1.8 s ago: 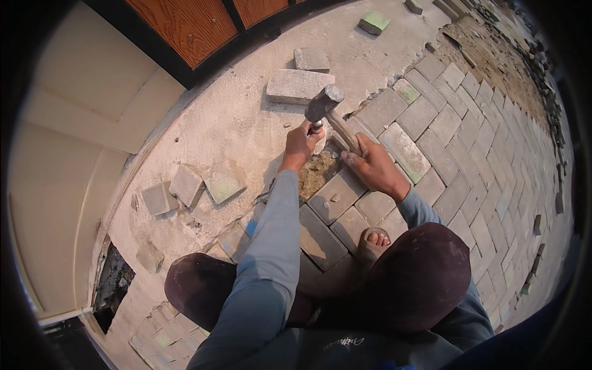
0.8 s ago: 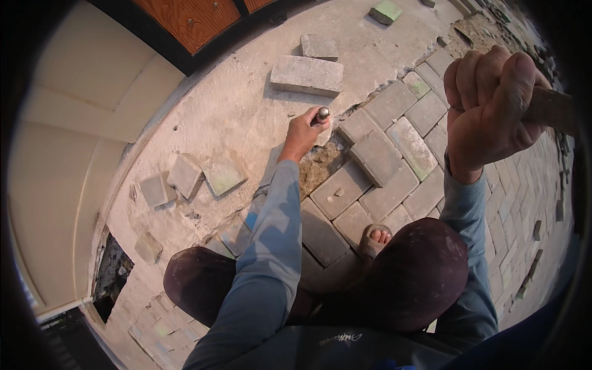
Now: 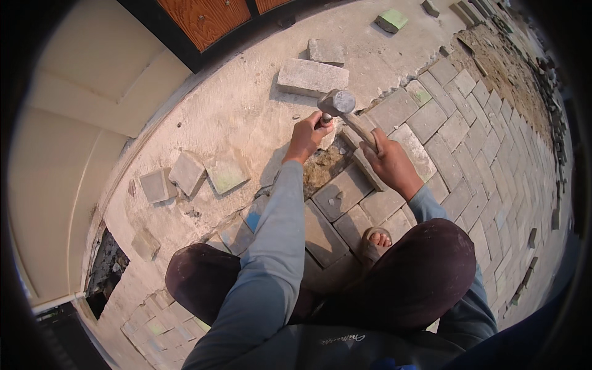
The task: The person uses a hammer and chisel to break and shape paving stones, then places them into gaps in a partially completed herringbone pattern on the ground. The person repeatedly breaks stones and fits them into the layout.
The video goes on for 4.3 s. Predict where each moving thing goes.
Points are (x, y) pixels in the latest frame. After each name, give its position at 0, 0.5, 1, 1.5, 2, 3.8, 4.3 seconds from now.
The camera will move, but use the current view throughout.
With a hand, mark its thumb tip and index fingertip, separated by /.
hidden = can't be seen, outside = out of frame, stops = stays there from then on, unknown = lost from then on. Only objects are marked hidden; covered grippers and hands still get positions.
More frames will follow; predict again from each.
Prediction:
sledge hammer with wooden handle: (352, 120) (400, 109) (394, 135) (402, 134) (355, 125) (427, 177) (427, 178)
steel chisel with orange grip: (326, 119) (316, 115) (302, 114) (334, 128) (311, 122) (313, 137) (311, 114)
left hand: (333, 128)/(330, 118) (328, 104)/(322, 116) (313, 99)/(312, 116) (350, 120)/(336, 126) (326, 113)/(321, 119) (320, 153)/(315, 141) (322, 111)/(318, 110)
right hand: (371, 131)/(381, 134) (393, 143)/(394, 144) (391, 160)/(390, 161) (401, 161)/(397, 166) (360, 149)/(367, 155) (424, 193)/(430, 195) (426, 195)/(432, 195)

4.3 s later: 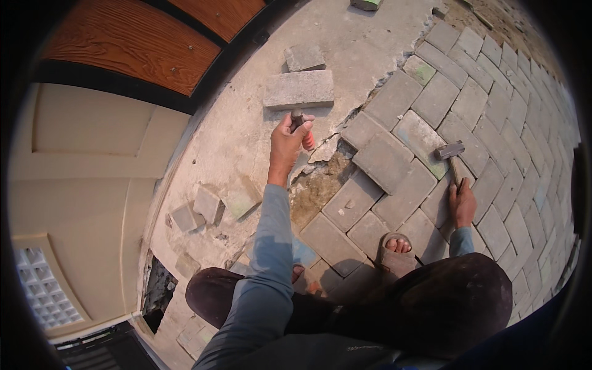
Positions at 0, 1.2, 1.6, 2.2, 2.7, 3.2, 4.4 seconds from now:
sledge hammer with wooden handle: (454, 165) (347, 126) (343, 141) (424, 147) (430, 152) (442, 162) (455, 150)
steel chisel with orange grip: (302, 129) (325, 131) (329, 134) (317, 121) (304, 126) (287, 142) (189, 162)
broken pale concrete chunk: (324, 150) (324, 150) (324, 150) (324, 150) (324, 150) (324, 150) (312, 160)
left hand: (310, 123)/(309, 121) (333, 135)/(326, 130) (335, 136)/(327, 130) (326, 109)/(324, 123) (312, 112)/(316, 130) (290, 114)/(289, 133) (196, 147)/(204, 172)
right hand: (454, 185)/(462, 184) (354, 155)/(364, 160) (352, 161)/(369, 163) (422, 164)/(424, 179) (427, 170)/(430, 183) (440, 178)/(443, 189) (330, 160)/(325, 149)

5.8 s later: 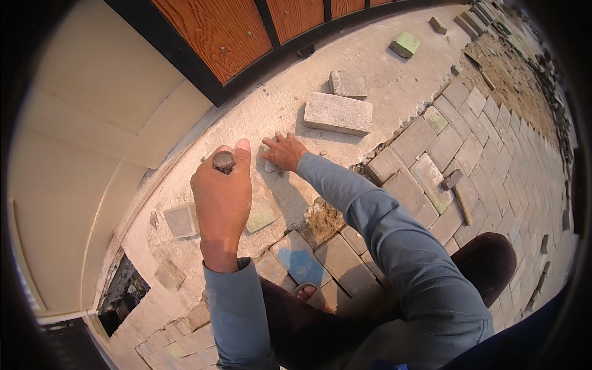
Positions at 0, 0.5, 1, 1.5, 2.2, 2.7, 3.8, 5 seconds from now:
long grey paving brick: (338, 114) (338, 114) (338, 114) (336, 117) (322, 124) (322, 124) (328, 123) (300, 141)
broken pale concrete chunk: (272, 164) (264, 182) (252, 207) (238, 242) (238, 242) (238, 242) (238, 242) hidden
left hand: (244, 143)/(239, 175) (233, 149)/(229, 175) (249, 132)/(244, 166) (246, 142)/(241, 175) (238, 151)/(230, 184) (243, 151)/(233, 182) (247, 154)/(237, 187) (237, 155)/(235, 186)
right hand: (274, 158)/(265, 154) (383, 179)/(376, 170) (483, 53)/(482, 38) (345, 133)/(337, 101) (344, 222)/(343, 221) (344, 213)/(339, 207) (329, 124)/(316, 95) (327, 145)/(299, 115)

